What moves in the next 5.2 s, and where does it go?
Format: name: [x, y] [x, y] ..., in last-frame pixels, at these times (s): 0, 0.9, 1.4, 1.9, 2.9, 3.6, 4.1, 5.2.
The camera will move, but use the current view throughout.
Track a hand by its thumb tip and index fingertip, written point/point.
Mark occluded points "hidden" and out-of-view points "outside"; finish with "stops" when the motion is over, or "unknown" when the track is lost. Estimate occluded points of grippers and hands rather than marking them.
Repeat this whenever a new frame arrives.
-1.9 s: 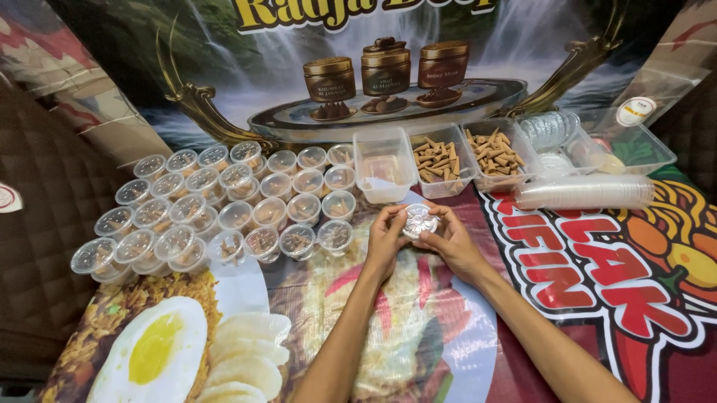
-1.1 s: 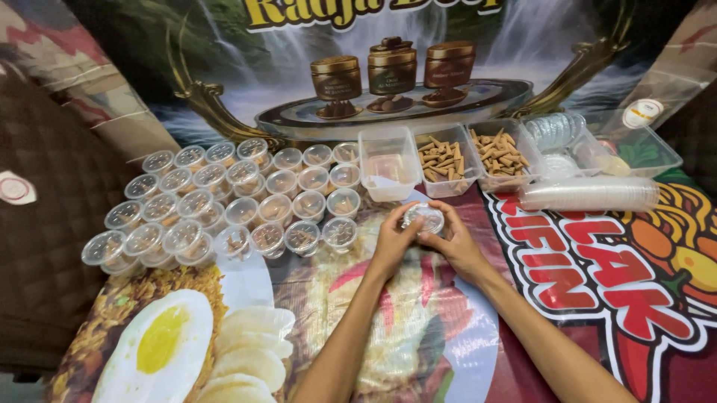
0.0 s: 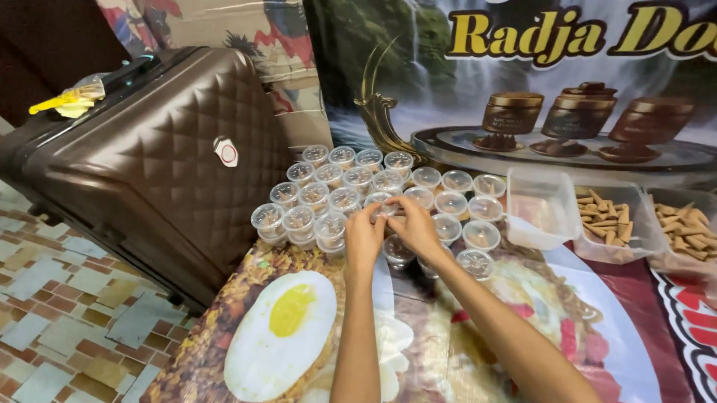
small clear plastic cup: hidden hidden hidden outside [642, 279] [573, 277] [571, 272] [570, 268]
left hand: [384, 213]/[382, 203] [492, 238]/[488, 228] [709, 301]/[713, 279] outside [634, 293]/[626, 266] [589, 296]/[562, 253] [584, 289]/[557, 247] [577, 288]/[565, 250]
right hand: [384, 218]/[383, 202] [486, 243]/[485, 222] [710, 312]/outside outside outside outside [594, 215]/[599, 208] [575, 265]/[575, 262]

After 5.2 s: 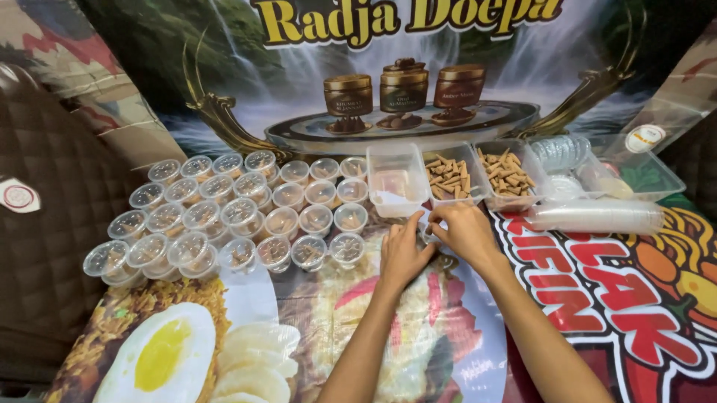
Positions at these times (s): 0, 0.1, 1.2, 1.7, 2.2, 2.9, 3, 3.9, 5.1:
brown incense cone: hidden hidden hidden hidden [426, 205] [428, 226] stops
right hand: [432, 225]/[432, 223] [431, 228]/[431, 225] [447, 167]/[447, 165] [443, 162]/[445, 159] [436, 212]/[428, 205] [431, 226]/[426, 217] [432, 226]/[426, 218] [449, 175]/[444, 172] [441, 217]/[439, 214]

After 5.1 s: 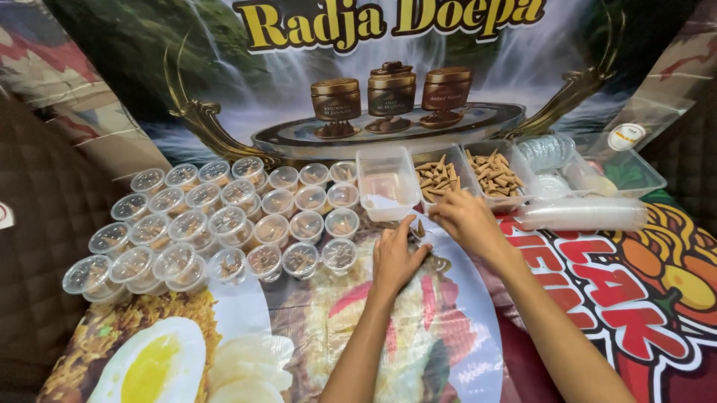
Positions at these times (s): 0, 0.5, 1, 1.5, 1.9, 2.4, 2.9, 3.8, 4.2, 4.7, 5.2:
small clear plastic cup: [418, 233] [421, 233] [420, 234] [421, 234] [419, 233] [420, 234] [419, 233] [421, 232] [421, 232] [460, 239] [541, 243]
brown incense cone: [431, 213] [428, 231] [428, 234] [427, 235] [427, 235] [427, 235] hidden hidden hidden hidden hidden
brown incense cone: hidden hidden hidden hidden hidden [438, 165] [425, 229] [432, 231] [430, 235] hidden hidden
left hand: [430, 250]/[414, 217] [429, 250]/[414, 218] [429, 250]/[414, 218] [427, 250]/[414, 217] [428, 250]/[414, 217] [428, 249]/[413, 217] [428, 251]/[414, 218] [428, 250]/[415, 217] [428, 249]/[414, 218] [460, 258]/[451, 227] [540, 260]/[531, 225]
right hand: [435, 220]/[434, 217] [434, 231]/[435, 230] [432, 232]/[434, 230] [431, 175]/[429, 171] [427, 165]/[428, 164] [433, 188]/[434, 183] [430, 229]/[429, 226] [437, 226]/[435, 225] [435, 231]/[433, 228] [473, 241]/[469, 239] [570, 211]/[566, 209]

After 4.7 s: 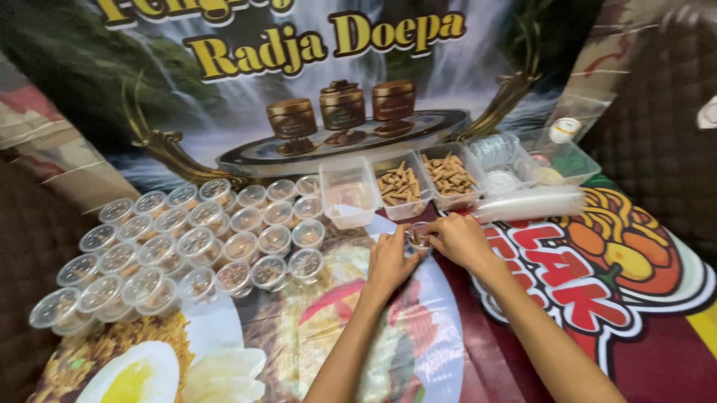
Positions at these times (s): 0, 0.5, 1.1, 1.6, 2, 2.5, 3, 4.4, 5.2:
small clear plastic cup: [419, 237] [491, 233] [492, 228] [486, 229] [420, 230] [377, 232] stops
clear round plastic lid: hidden hidden [505, 144] [510, 131] [456, 198] [400, 239] [391, 245] stops
left hand: [421, 255]/[411, 227] [491, 250]/[481, 218] [489, 249]/[479, 216] [487, 249]/[476, 216] [420, 247]/[408, 218] [384, 250]/[365, 221] [383, 236]/[383, 232] [390, 240]/[388, 232] [388, 239]/[387, 235]
right hand: [431, 238]/[428, 236] [514, 202]/[511, 200] [507, 150]/[505, 141] [525, 135]/[522, 126] [469, 185]/[465, 179] [407, 226]/[402, 217] [397, 234]/[396, 227] [391, 235]/[391, 227] [390, 238]/[387, 229]

